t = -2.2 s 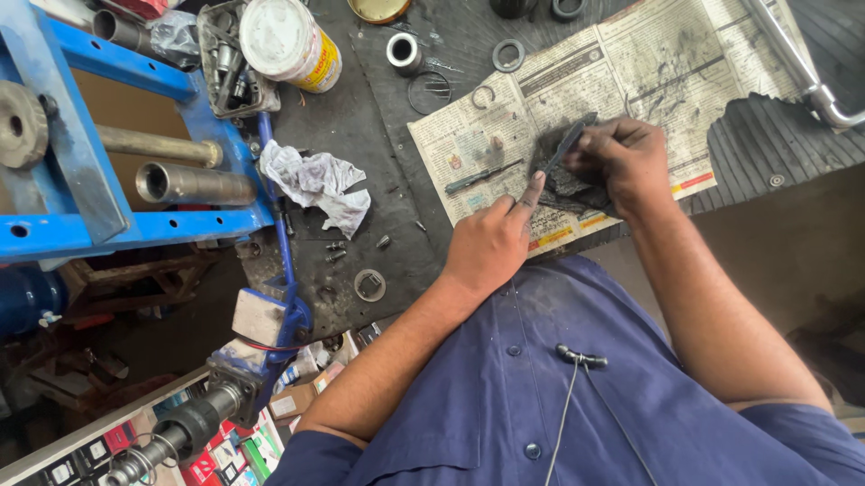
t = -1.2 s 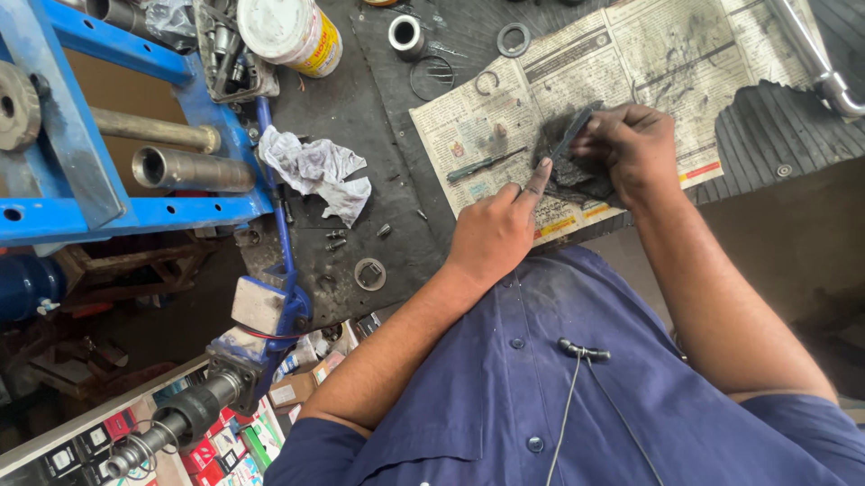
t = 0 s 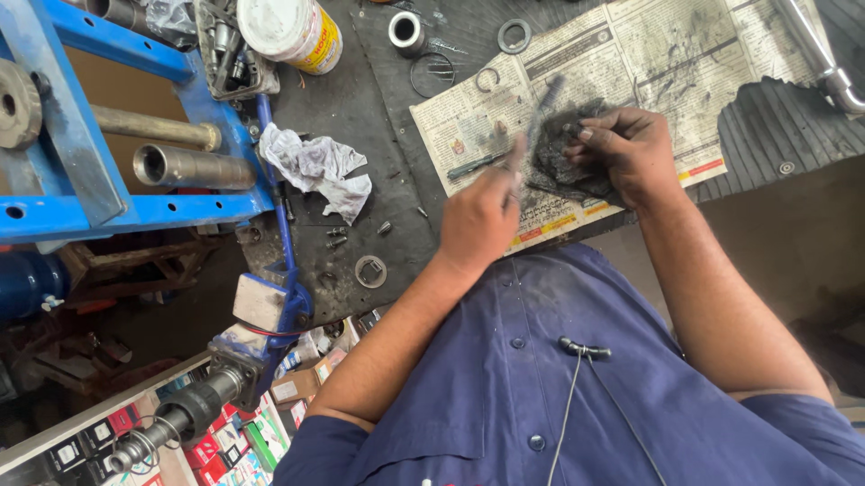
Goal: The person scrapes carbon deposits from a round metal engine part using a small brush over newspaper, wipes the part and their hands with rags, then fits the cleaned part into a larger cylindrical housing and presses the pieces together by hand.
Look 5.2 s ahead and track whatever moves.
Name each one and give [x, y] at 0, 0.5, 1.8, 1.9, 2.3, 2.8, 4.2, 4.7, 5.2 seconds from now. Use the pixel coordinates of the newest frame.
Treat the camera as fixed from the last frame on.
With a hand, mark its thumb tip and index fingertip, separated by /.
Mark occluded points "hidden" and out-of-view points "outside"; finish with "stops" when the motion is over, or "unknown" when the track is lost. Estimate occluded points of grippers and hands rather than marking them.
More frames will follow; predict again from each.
small dark blue-handled brush: [543, 105] [376, 33] hidden hidden hidden hidden hidden hidden hidden
white stained rag: [318, 167] [318, 167] [240, 332] [246, 387] [432, 339] [474, 374] [423, 383] [434, 378] [427, 385]
small steel locking pin: [577, 130] [562, 133] [572, 164] [555, 191] [479, 301] [475, 368] hidden hidden hidden
left hand: [516, 183]/[516, 129] [382, 40]/[371, 9] [174, 357]/[219, 299] [210, 382]/[249, 329] [407, 317]/[406, 297] [475, 370]/[479, 343] [415, 373]/[422, 358] [431, 362]/[436, 349] [410, 365]/[414, 351]
right hand: [584, 126]/[584, 123] [573, 133]/[570, 126] [602, 152]/[601, 147] [575, 187]/[578, 182] [494, 305]/[489, 294] [482, 376]/[481, 364] [432, 377]/[423, 374] [436, 371]/[434, 370] [428, 385]/[432, 356]

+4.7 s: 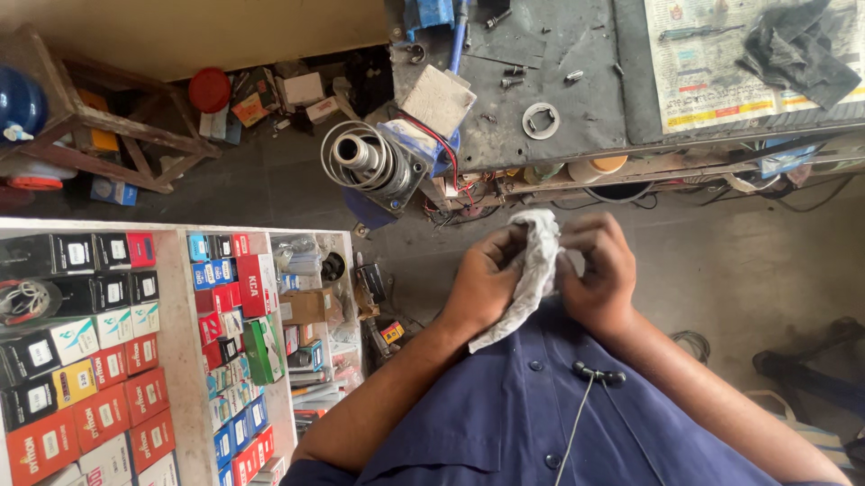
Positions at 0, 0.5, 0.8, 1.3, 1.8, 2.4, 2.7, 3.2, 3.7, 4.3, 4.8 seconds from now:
white stained rag: [532, 273] [532, 272] [529, 265] [543, 275] [550, 263] [555, 274] [551, 263] [545, 267] [556, 278] [544, 271] [550, 253]
left hand: [532, 256]/[539, 245] [524, 244]/[531, 231] [525, 256]/[528, 232] [532, 265]/[542, 262] [548, 267]/[547, 243] [540, 241]/[553, 236] [552, 262]/[554, 236] [542, 269]/[551, 244] [535, 287]/[560, 260] [532, 282]/[549, 255] [537, 262]/[551, 236]
right hand: [554, 254]/[562, 246] [569, 250]/[553, 238] [587, 266]/[583, 278] [563, 269]/[576, 254] [565, 262]/[563, 256] [571, 260]/[558, 259] [579, 266]/[569, 256] [563, 278]/[550, 275] [569, 292]/[546, 276] [572, 287]/[549, 282] [564, 269]/[551, 263]

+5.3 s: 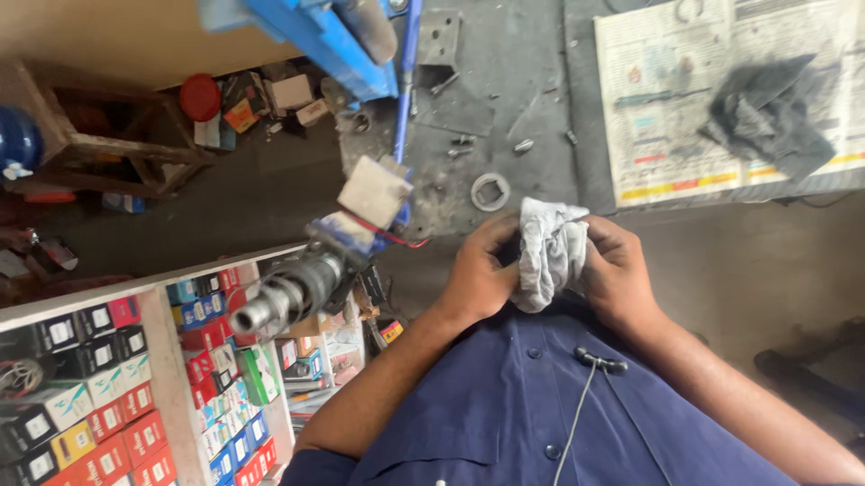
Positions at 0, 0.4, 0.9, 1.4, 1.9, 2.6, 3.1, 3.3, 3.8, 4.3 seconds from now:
white stained rag: [549, 251] [566, 217] [577, 192] [567, 217] [641, 188] [611, 189] [594, 195] [593, 199] [587, 199] [602, 232]
small steel locking pin: hidden hidden [508, 182] [593, 180] [528, 118] stops
small steel locking pin: [523, 146] [523, 146] [523, 146] [523, 146] [523, 146] [512, 150] [592, 199] [600, 205] [623, 221] hidden
left hand: [541, 257]/[539, 224] [557, 210]/[559, 187] [524, 175]/[525, 158] [569, 193]/[569, 175] [501, 131]/[497, 108] [517, 156]/[509, 146] [562, 211]/[564, 189] [584, 230]/[581, 208] [595, 237]/[589, 221] [599, 236]/[601, 212]
right hand: [565, 237]/[551, 242] [580, 227]/[568, 225] [595, 206]/[601, 191] [582, 217]/[578, 211] [670, 166]/[640, 158] [645, 185]/[626, 169] [620, 240]/[615, 217] [621, 231]/[620, 191] [604, 235]/[617, 214] [614, 231]/[614, 216]

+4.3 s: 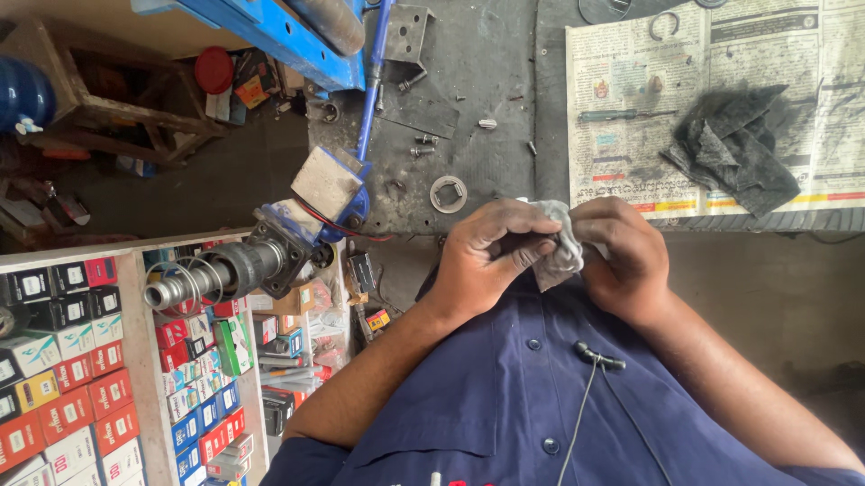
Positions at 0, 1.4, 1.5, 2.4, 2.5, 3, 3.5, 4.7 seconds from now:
white stained rag: [557, 246] [540, 256] [540, 258] [538, 259] [540, 258] [553, 245] [539, 245] [523, 220]
small steel locking pin: hidden hidden hidden hidden [542, 245] hidden hidden [505, 252]
left hand: [546, 250]/[550, 226] [539, 255]/[548, 240] [541, 262]/[549, 247] [541, 259]/[543, 242] [546, 255]/[543, 237] [557, 260]/[546, 248] [542, 243]/[532, 225] [495, 250]/[496, 235]
right hand: [571, 246]/[569, 231] [551, 264]/[538, 242] [555, 266]/[539, 245] [551, 243]/[533, 238] [551, 243]/[537, 240] [565, 248]/[544, 245] [552, 231]/[540, 230] [543, 239]/[545, 229]

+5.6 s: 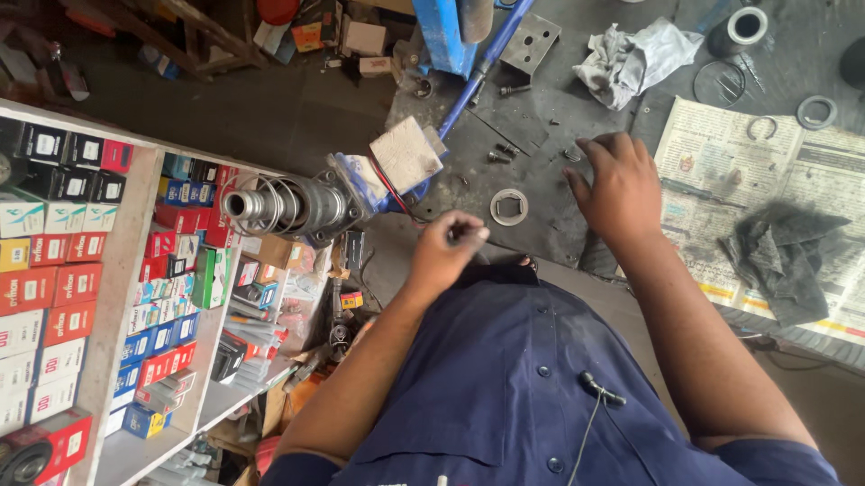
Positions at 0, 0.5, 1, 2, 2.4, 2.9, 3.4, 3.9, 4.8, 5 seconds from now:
small steel locking pin: [572, 154] [601, 176] [556, 201] hidden hidden hidden hidden hidden hidden hidden
metal ring with notched hole: [508, 207] [507, 209] [508, 212] [254, 210] [209, 218] [243, 207] [238, 190] [238, 188] [288, 199] [286, 197]
left hand: [486, 234]/[479, 223] [506, 229]/[503, 198] [515, 210]/[517, 186] [334, 176]/[327, 153] [327, 180]/[342, 159] [328, 204]/[349, 173] [321, 229]/[349, 202] [321, 226]/[339, 206] [347, 234]/[369, 224] [339, 237]/[362, 224]
right hand: [569, 173]/[579, 143] [581, 177]/[586, 167] [575, 193]/[567, 196] [407, 179]/[421, 186] [354, 225]/[399, 163] [350, 225]/[387, 174] [350, 257]/[403, 214] [334, 249]/[405, 235] [363, 262]/[422, 264] [364, 260]/[412, 270]

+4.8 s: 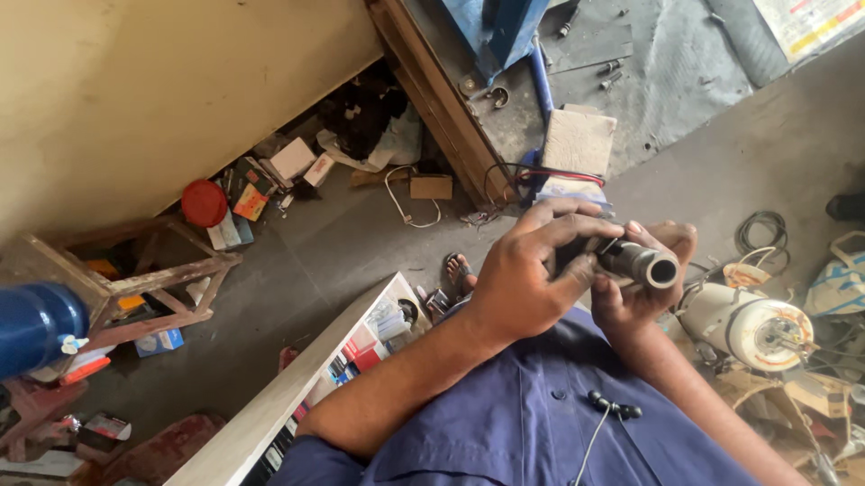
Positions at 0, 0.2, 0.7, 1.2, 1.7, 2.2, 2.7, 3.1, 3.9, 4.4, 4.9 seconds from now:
small steel locking pin: hidden hidden hidden hidden [528, 178] [593, 212] [592, 214] hidden hidden [538, 200] [595, 229]
metal ring with notched hole: [608, 257] [609, 258] [586, 263] [577, 263] [591, 257] [600, 250] [602, 257] [607, 262] [605, 254] [593, 252] [599, 259]
left hand: [594, 258]/[611, 228] [591, 266]/[607, 234] [578, 278]/[587, 238] [571, 281]/[580, 243] [537, 191]/[550, 163] [592, 219]/[594, 184] [589, 229]/[602, 197] [561, 300]/[622, 218] [576, 286]/[615, 195] [543, 207]/[563, 186] [570, 244]/[604, 220]
right hand: [594, 275]/[631, 228] [593, 272]/[633, 239] [570, 280]/[608, 248] [560, 284]/[592, 248] [583, 274]/[616, 256] [593, 258]/[626, 249] [587, 262]/[628, 263] [590, 272]/[632, 266] [592, 263]/[628, 258] [583, 264]/[620, 262] [591, 266]/[629, 266]

